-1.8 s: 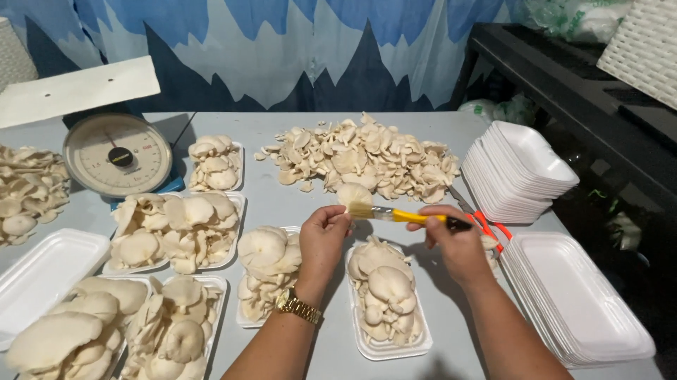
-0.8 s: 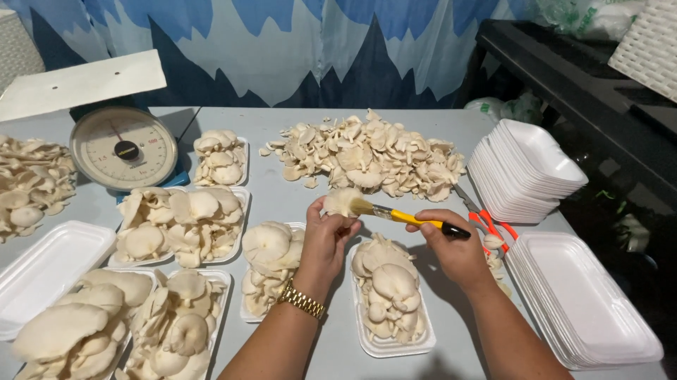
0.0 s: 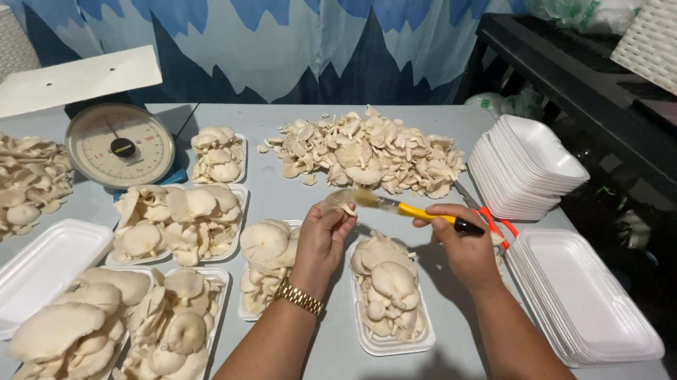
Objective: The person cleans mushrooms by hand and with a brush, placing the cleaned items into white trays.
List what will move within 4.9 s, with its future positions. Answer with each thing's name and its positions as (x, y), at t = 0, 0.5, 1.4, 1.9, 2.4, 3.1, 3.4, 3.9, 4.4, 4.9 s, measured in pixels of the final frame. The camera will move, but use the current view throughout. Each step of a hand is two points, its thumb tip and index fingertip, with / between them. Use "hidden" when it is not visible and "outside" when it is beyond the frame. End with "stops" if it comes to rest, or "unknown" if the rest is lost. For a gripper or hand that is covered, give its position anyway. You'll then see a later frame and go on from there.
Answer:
yellow-handled paintbrush: (417, 212) (434, 202) (410, 214) (461, 191) (459, 194) (461, 193) (461, 195) (458, 196) (476, 188) (477, 188)
broad oyster mushroom: (340, 202) (339, 195) (349, 200) (362, 220) (385, 260) (424, 326) (420, 322) (415, 319) (413, 325) (413, 325)
left hand: (342, 209)/(336, 200) (339, 208)/(338, 204) (358, 218)/(353, 194) (365, 224)/(365, 209) (397, 325)/(414, 312) (447, 352)/(439, 357) (440, 347)/(434, 345) (404, 349)/(409, 354) (377, 180)/(383, 164) (376, 169)/(378, 165)
right hand: (431, 217)/(426, 210) (446, 208)/(442, 202) (431, 217)/(424, 211) (483, 191)/(475, 188) (481, 194)/(472, 193) (480, 193)/(473, 192) (479, 195)/(472, 193) (475, 196)/(469, 192) (493, 191)/(487, 188) (492, 189)/(488, 186)

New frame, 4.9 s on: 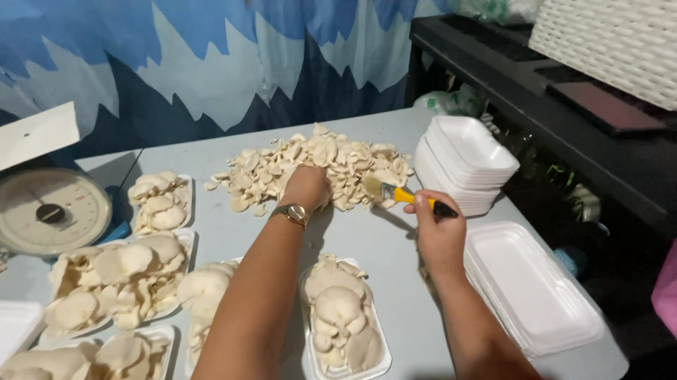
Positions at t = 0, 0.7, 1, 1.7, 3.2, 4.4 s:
yellow-handled paintbrush: (407, 197) (402, 201) (400, 203) (397, 205) (385, 213) (374, 228)
left hand: (321, 189)/(323, 184) (293, 168)/(298, 156) (289, 168)/(297, 159) (315, 161)/(312, 159) (298, 250)/(305, 250) (302, 257)/(301, 253)
right hand: (420, 196)/(417, 194) (411, 200)/(409, 197) (410, 200)/(407, 197) (405, 206)/(404, 200) (407, 208)/(399, 207) (402, 216)/(392, 215)

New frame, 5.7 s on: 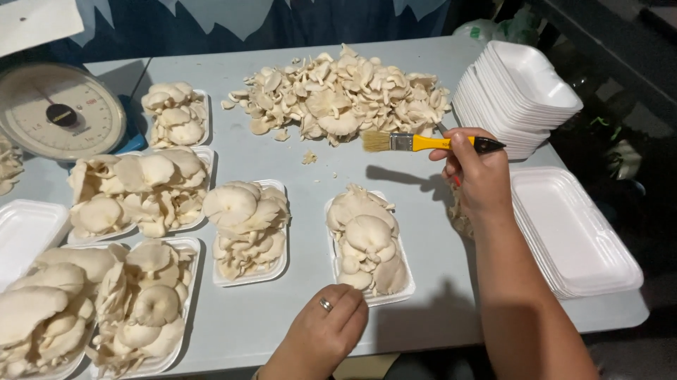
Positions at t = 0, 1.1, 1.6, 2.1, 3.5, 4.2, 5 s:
yellow-handled paintbrush: (431, 144) (418, 149) (389, 183) (388, 172) (407, 142) (416, 148) (411, 150)
left hand: (350, 305)/(362, 305) (354, 295)/(360, 286) (353, 222)/(358, 208) (351, 226)/(360, 215) (287, 102)/(283, 101) (321, 171)/(320, 153) (314, 166)/(315, 148)
right hand: (458, 134)/(448, 136) (429, 148)/(425, 143) (410, 207)/(386, 184) (413, 188)/(400, 175) (432, 142)/(429, 140) (451, 138)/(444, 139) (445, 139)/(439, 141)

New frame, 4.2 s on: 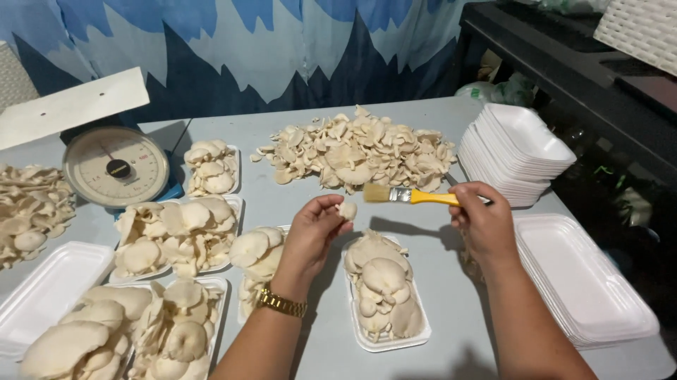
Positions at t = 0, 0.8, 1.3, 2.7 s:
yellow-handled paintbrush: (426, 196) (422, 198) (411, 198) (415, 199)
tiny round oyster mushroom: (347, 211) (340, 208) (345, 211) (333, 206)
left hand: (342, 217)/(341, 200) (336, 212)/(337, 196) (338, 216)/(333, 203) (328, 204)/(325, 205)
right hand: (457, 187)/(452, 188) (452, 188)/(447, 190) (443, 194)/(437, 194) (446, 191)/(444, 195)

